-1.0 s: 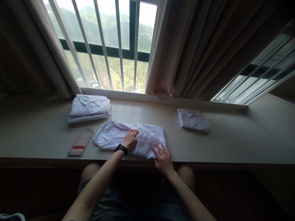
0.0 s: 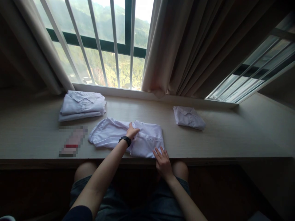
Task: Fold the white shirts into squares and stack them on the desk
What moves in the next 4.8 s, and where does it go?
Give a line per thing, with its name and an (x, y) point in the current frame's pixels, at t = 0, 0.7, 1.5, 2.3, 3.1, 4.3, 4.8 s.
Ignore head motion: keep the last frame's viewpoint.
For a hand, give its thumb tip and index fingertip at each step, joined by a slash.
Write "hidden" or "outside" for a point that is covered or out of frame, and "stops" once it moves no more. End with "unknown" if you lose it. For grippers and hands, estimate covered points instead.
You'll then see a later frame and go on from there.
white collared shirt: (130, 137) (131, 137) (131, 136) (130, 136) (130, 139) (152, 134) (152, 140)
left hand: (141, 130)/(138, 125) (145, 126)/(146, 124) (138, 143)/(135, 141) (136, 141)/(135, 138) (105, 143)/(96, 139) (150, 141)/(153, 140) (143, 158)/(145, 143)
right hand: (160, 159)/(153, 151) (159, 159)/(154, 148) (141, 136)/(140, 135) (141, 132)/(140, 133) (135, 136)/(136, 132) (140, 138)/(140, 132) unknown

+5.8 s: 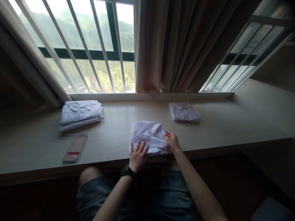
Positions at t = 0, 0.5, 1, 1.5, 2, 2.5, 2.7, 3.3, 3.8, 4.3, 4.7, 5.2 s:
white collared shirt: (148, 137) (149, 137) (146, 141) stops
left hand: (147, 155)/(150, 146) (144, 148)/(145, 138) unknown
right hand: (163, 135)/(164, 132) (169, 140)/(169, 139) (159, 144)/(162, 138) (158, 142)/(161, 140) (159, 140)/(161, 139) (157, 135)/(156, 134) (161, 136)/(160, 136) (162, 150)/(161, 148) (159, 153)/(158, 152) (154, 150)/(157, 154) (155, 149)/(155, 145) (156, 145)/(161, 140)

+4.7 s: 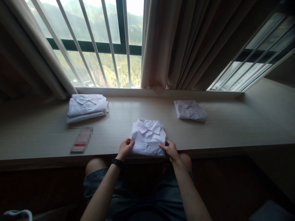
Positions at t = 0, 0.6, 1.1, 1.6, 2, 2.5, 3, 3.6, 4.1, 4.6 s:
white collared shirt: (148, 138) (148, 138) (147, 139) (150, 142) (152, 140) (151, 140) (160, 134) (198, 84) (190, 106) (192, 107)
left hand: (135, 141)/(134, 142) (134, 141)/(132, 141) (140, 134)/(137, 136) (137, 137)/(141, 139) (139, 136)/(142, 135) (136, 137)/(140, 138) (133, 138)/(138, 142) (140, 140)/(140, 143) (141, 139)/(141, 140) (142, 139)/(141, 140)
right hand: (159, 144)/(159, 141) (160, 141)/(165, 137) (160, 135)/(160, 137) (163, 139)/(158, 139) (170, 148)/(163, 143) (157, 145)/(157, 141) (166, 134)/(165, 130) (203, 89)/(203, 86) (198, 111)/(199, 110) (183, 107)/(186, 105)

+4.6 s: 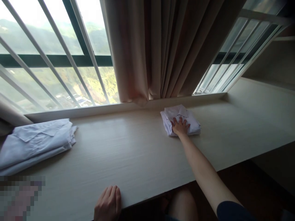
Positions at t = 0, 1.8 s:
white collared shirt: (182, 119) (185, 131)
white collared shirt: (38, 141) (86, 133)
right hand: (172, 121)/(174, 118) (167, 156)/(163, 152)

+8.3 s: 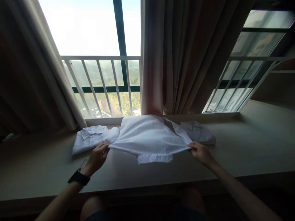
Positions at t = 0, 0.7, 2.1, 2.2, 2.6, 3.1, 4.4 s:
white collared shirt: (148, 138) (147, 158) (147, 160) (146, 160) (145, 160) (145, 159) (142, 158)
left hand: (111, 147)/(113, 146) (110, 189)/(112, 181) (135, 195)/(133, 191) (135, 196)/(133, 192) (134, 196)/(133, 195) (140, 180)/(139, 190) unknown

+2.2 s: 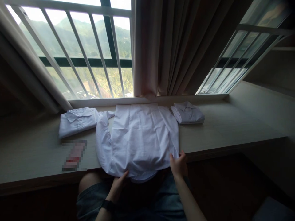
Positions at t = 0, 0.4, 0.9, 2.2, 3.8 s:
white collared shirt: (139, 140) (138, 140) (138, 139) (135, 139) (130, 140)
left hand: (129, 171)/(127, 168) (128, 171)/(127, 170) (133, 158)/(133, 166) unknown
right hand: (173, 152)/(180, 149) (175, 136)/(175, 131) (184, 140)/(188, 137) (222, 136)/(216, 134) (136, 110)/(137, 111)

